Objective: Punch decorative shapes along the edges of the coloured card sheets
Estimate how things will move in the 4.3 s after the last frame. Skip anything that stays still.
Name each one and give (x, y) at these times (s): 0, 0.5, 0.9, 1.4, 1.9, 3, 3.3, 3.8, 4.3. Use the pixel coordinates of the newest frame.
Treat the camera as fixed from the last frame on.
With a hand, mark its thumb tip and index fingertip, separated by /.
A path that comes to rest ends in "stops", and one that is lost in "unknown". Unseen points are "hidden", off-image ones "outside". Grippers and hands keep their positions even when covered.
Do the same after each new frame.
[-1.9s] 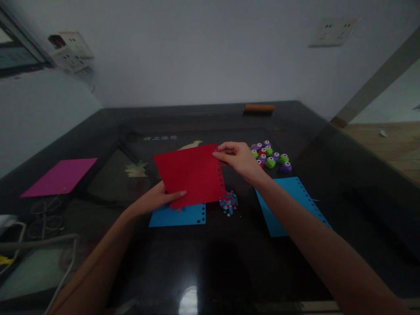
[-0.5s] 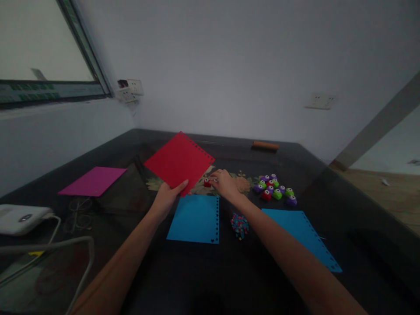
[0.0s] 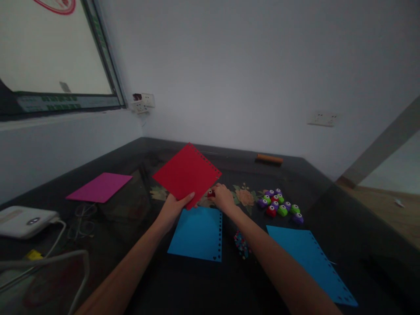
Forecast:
red card sheet with punched edge: (188, 175) (192, 178) (203, 186) (223, 205) (222, 206) (220, 207) (219, 206) (221, 209) (223, 218)
red craft punch: (211, 192) (221, 196) (232, 199) (262, 229) (259, 229) (259, 232) stops
left hand: (196, 193)/(194, 192) (199, 196)/(196, 191) (208, 204)/(205, 199) (229, 225)/(227, 228) (231, 228)/(228, 237) (231, 231)/(228, 241) (229, 231)/(227, 241) (229, 236)/(227, 248) (228, 239)/(225, 248)
right hand: (209, 198)/(210, 193) (209, 196)/(209, 189) (228, 204)/(228, 196) (254, 236)/(254, 221) (259, 231)/(254, 224) (258, 233)/(253, 224) (257, 233)/(253, 225) (257, 234)/(256, 229) (254, 236)/(253, 229)

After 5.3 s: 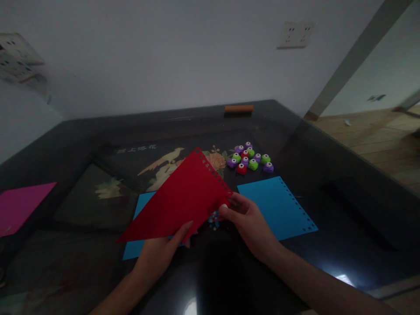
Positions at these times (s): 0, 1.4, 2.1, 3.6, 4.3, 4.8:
left hand: (183, 228)/(186, 225) (180, 230)/(185, 223) (178, 230)/(184, 224) (177, 230)/(185, 224) (177, 232)/(184, 225) (188, 230)/(185, 239)

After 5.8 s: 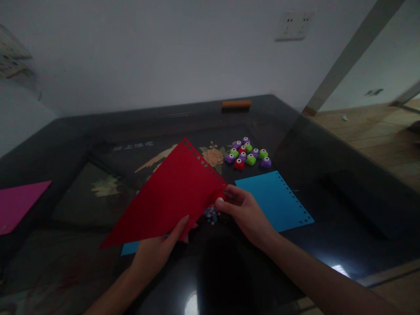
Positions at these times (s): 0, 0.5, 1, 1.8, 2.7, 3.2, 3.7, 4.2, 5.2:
red card sheet with punched edge: (171, 194) (155, 188) (153, 187) (153, 184) (162, 178) (164, 177) (175, 183) (180, 185) (180, 187)
red craft punch: (219, 198) (217, 196) (220, 195) (218, 196) (220, 198) (236, 179) (275, 134) (267, 140) (259, 145)
left hand: (185, 219)/(191, 227) (175, 214)/(175, 212) (175, 213)/(174, 208) (176, 211)/(174, 208) (178, 205)/(169, 229) (179, 207)/(169, 229) (183, 211)/(174, 234) stops
right hand: (214, 202)/(213, 190) (219, 194)/(213, 190) (225, 184)/(214, 194) (218, 190)/(211, 197) (213, 212)/(212, 191) (228, 190)/(231, 174) (269, 139)/(270, 132) (261, 144)/(262, 142) (257, 144)/(258, 142)

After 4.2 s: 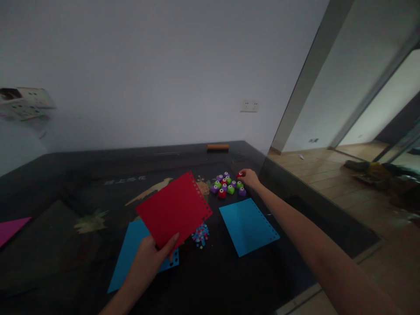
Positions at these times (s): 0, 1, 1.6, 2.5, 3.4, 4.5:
red card sheet with punched edge: (176, 209) (177, 210) (182, 209) (203, 227) (214, 217) (248, 218)
left hand: (179, 232)/(169, 256) (180, 232)/(171, 254) (180, 230)/(180, 246) (195, 246)/(191, 270) (189, 244)/(190, 238) (227, 257)/(236, 241)
right hand: (238, 177)/(238, 176) (234, 177)/(235, 176) (243, 187)/(241, 185) (223, 223)/(223, 223) (233, 212)/(233, 213) (261, 212)/(261, 210)

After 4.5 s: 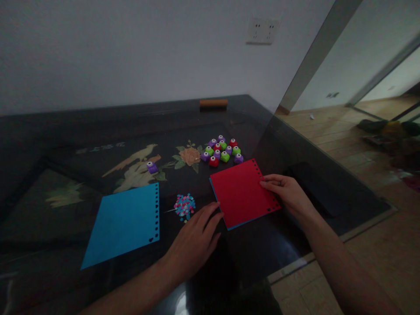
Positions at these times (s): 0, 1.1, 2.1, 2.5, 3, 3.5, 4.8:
left hand: (214, 232)/(225, 217) (216, 233)/(227, 217) (216, 232)/(227, 217) (216, 233)/(227, 216) (214, 233)/(230, 221) (109, 190)/(118, 186) (125, 215)/(123, 193)
right hand: (260, 184)/(260, 181) (258, 184)/(258, 181) (261, 185)/(259, 180) (261, 185)/(259, 180) (262, 183)/(260, 178) (262, 179)/(260, 175) (153, 208)/(155, 185)

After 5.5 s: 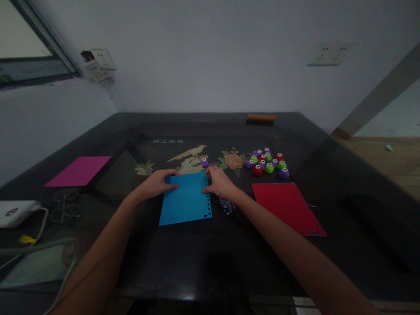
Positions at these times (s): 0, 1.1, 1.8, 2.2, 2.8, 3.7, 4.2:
blue card sheet with punched edge: (186, 198) (198, 168) (222, 181) (227, 183) (231, 182) (236, 178) (241, 172)
left hand: (179, 185)/(178, 180) (190, 176)/(187, 182) (211, 188)/(206, 194) (216, 192)/(210, 200) (211, 184)/(207, 194) (207, 167)/(206, 161) (215, 163)/(211, 154)
right hand: (203, 193)/(205, 175) (214, 169)/(217, 172) (238, 195)/(234, 190) (241, 195)/(238, 194) (241, 194)/(240, 194) (245, 191)/(242, 189) (249, 187)/(247, 185)

